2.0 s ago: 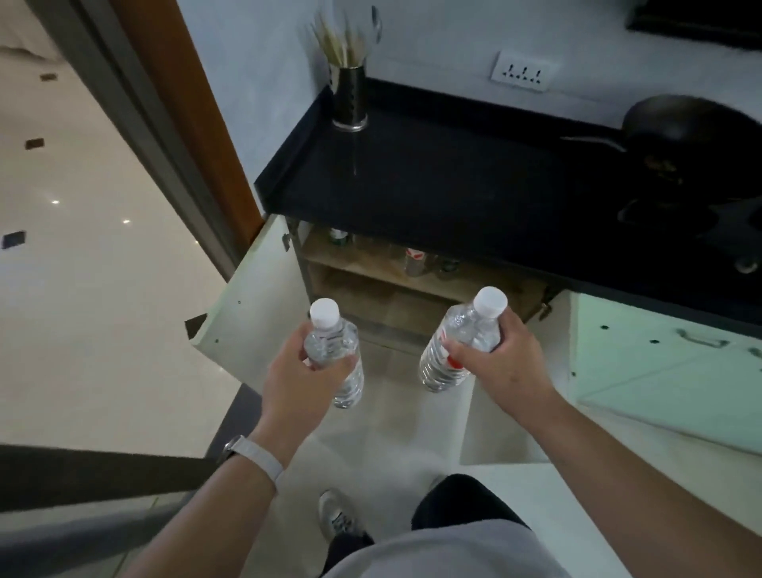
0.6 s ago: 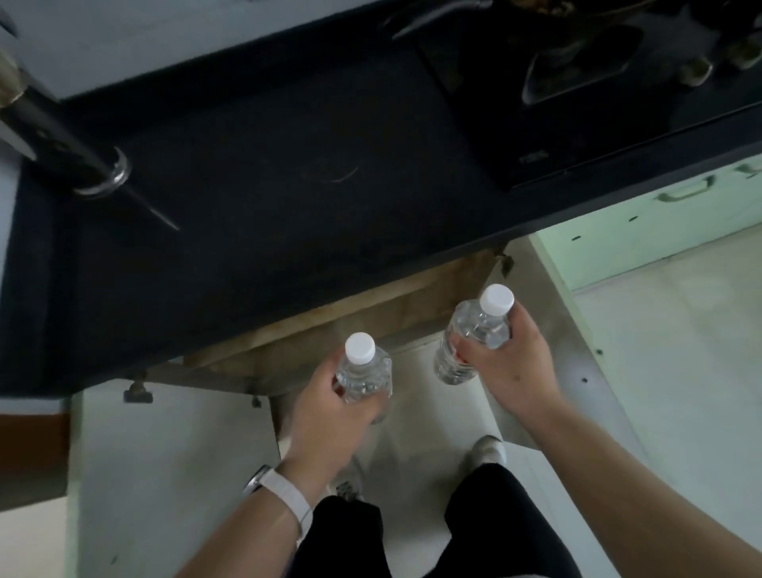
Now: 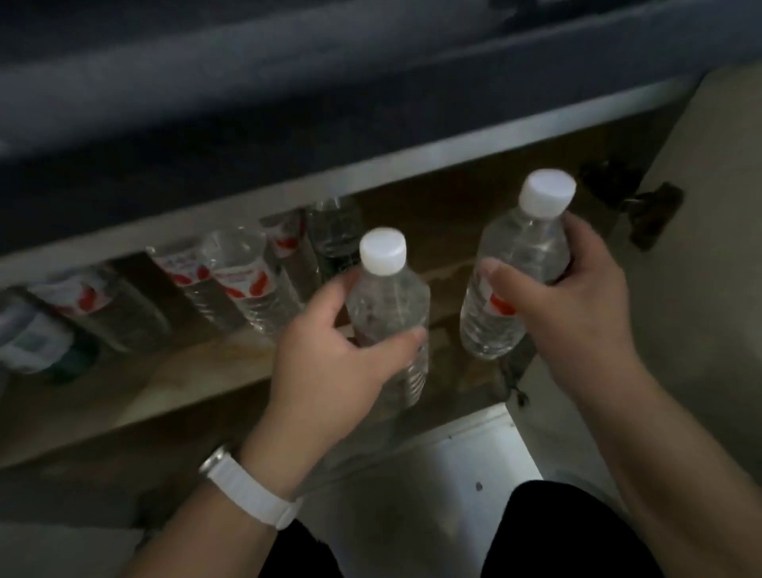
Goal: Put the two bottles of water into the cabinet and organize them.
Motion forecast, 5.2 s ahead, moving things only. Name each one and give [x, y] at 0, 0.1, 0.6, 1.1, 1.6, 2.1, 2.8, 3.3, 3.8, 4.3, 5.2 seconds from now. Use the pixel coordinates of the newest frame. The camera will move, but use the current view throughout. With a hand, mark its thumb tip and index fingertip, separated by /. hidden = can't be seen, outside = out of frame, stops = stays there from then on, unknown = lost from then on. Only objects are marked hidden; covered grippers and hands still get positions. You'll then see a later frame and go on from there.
red-label water bottle: [391, 322] [399, 303] [414, 238] [413, 235] [419, 223] [434, 192] [451, 194] stops
red-label water bottle: [513, 269] [512, 258] [486, 221] [478, 216] [481, 205] [502, 182] [508, 184] [502, 186] stops
dark-label Cestbon water bottle: [337, 244] [337, 244] [337, 244] [337, 244] [337, 244] [337, 244] [337, 244] [337, 244] [339, 235] [359, 219] [394, 213]
red-label water bottle: [252, 282] [252, 282] [252, 282] [252, 282] [252, 282] [252, 282] [252, 282] [252, 282] [248, 268] [289, 253] [335, 236]
left hand: [423, 333]/[388, 273] [424, 304]/[398, 256] [444, 230]/[422, 200] [438, 283]/[399, 231] [442, 278]/[410, 244] [457, 247]/[416, 211] [468, 257]/[438, 222] [367, 328]/[351, 308] [306, 315]/[248, 301] [335, 319]/[285, 292] [371, 292]/[333, 257]
right hand: [486, 265]/[529, 207] [486, 245]/[527, 200] [465, 203]/[493, 168] [448, 249]/[480, 220] [451, 252]/[482, 217] [473, 225]/[505, 195] [473, 227]/[515, 196] [398, 274]/[418, 234] [326, 288]/[358, 237] [341, 277]/[374, 227] [371, 273]/[412, 218]

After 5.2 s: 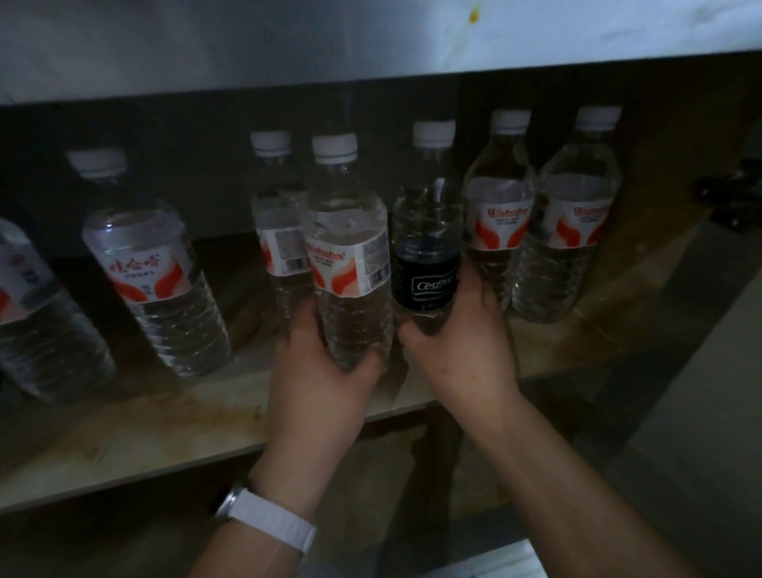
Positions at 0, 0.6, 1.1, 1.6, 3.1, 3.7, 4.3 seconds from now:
dark-label Cestbon water bottle: [427, 238] [426, 236] [422, 228] [422, 229] [293, 253] stops
red-label water bottle: [349, 256] [349, 239] [349, 236] [350, 235] [359, 238] stops
red-label water bottle: [283, 236] [283, 236] [283, 236] [283, 236] [229, 252] [215, 263] [225, 256]
left hand: [390, 338]/[342, 287] [394, 322]/[329, 286] [388, 315]/[332, 292] [381, 311]/[331, 294] [194, 316]/[146, 286] stops
right hand: [390, 315]/[449, 250] [396, 319]/[454, 256] [401, 311]/[447, 258] [400, 310]/[444, 262] [223, 225]/[263, 119] [236, 237]/[249, 174] [225, 287]/[267, 226]

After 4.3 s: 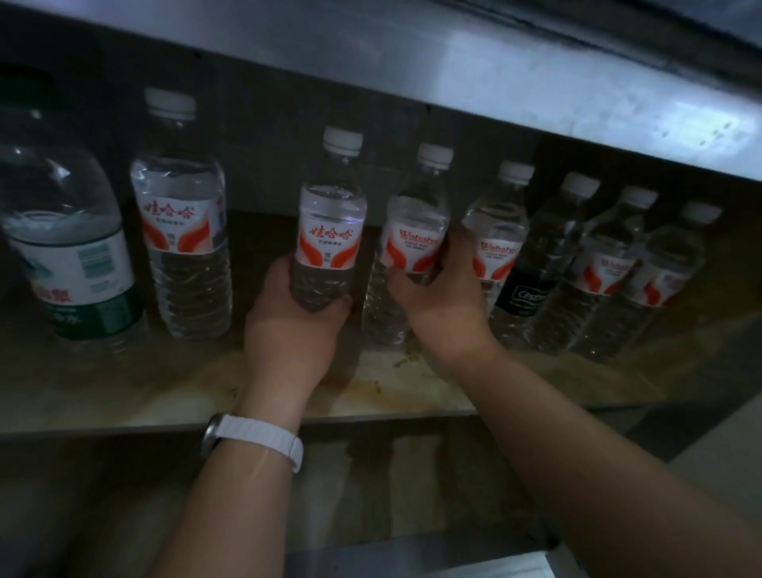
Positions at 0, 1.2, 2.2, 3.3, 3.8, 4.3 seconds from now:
red-label water bottle with Chinese lettering: [330, 232] [354, 233] [353, 237] stops
red-label water bottle with Chinese lettering: [183, 220] [183, 220] [183, 220] [183, 220] [200, 212] [265, 229]
green-capped water bottle: [62, 226] [62, 226] [62, 226] [65, 222] [98, 209] [145, 211]
left hand: [346, 290]/[306, 251] [368, 289]/[340, 255] [356, 301]/[321, 271] [126, 316]/[39, 252] [140, 303]/[77, 257] [175, 308]/[136, 265]
right hand: [382, 270]/[426, 227] [369, 297]/[409, 261] [394, 299]/[417, 274] [187, 322]/[244, 249] [151, 290]/[211, 254] [211, 305]/[267, 269]

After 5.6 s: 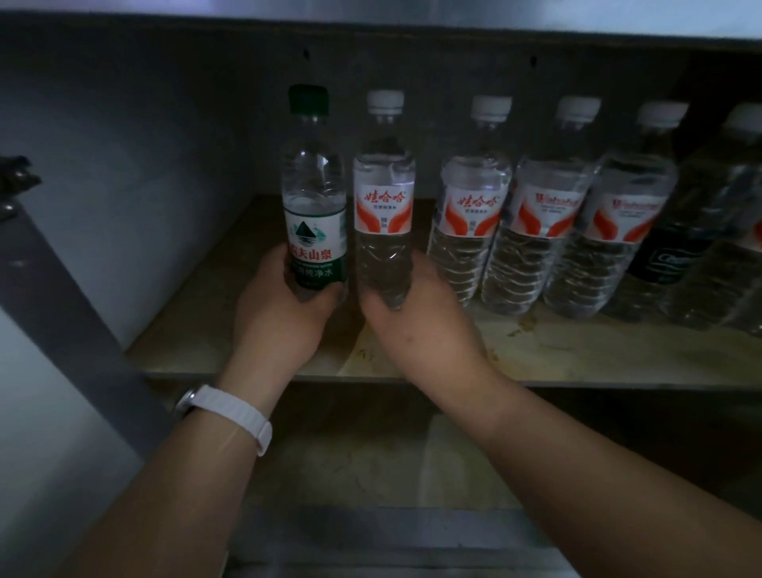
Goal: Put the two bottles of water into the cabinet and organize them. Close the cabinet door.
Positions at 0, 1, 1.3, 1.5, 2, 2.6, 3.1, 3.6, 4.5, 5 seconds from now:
pale green cabinet door: [48, 441] [48, 441] [48, 441] [48, 441] outside [6, 549] [125, 461] [248, 426] [154, 315] [208, 147]

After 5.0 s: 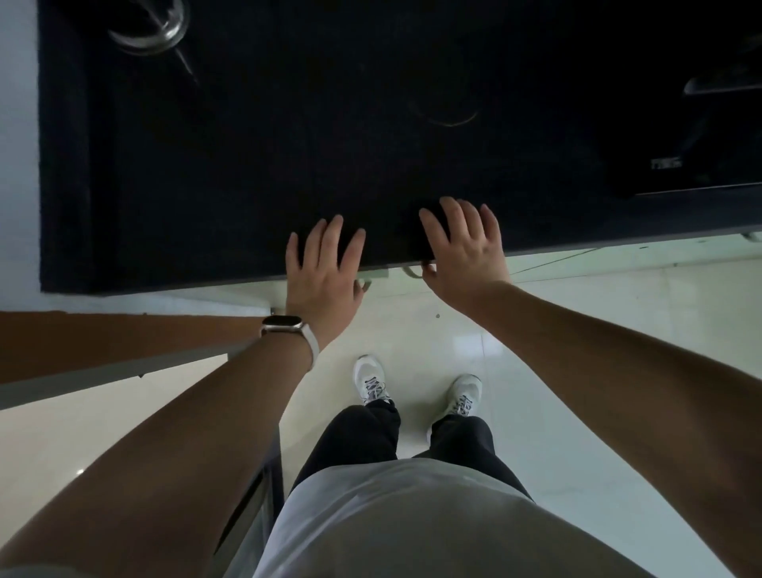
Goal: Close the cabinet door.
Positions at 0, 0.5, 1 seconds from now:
left hand: [354, 285]/[352, 234] [357, 276]/[363, 229] [399, 259]/[395, 196]
right hand: [431, 270]/[433, 213] [432, 278]/[434, 231] [499, 248]/[500, 193]

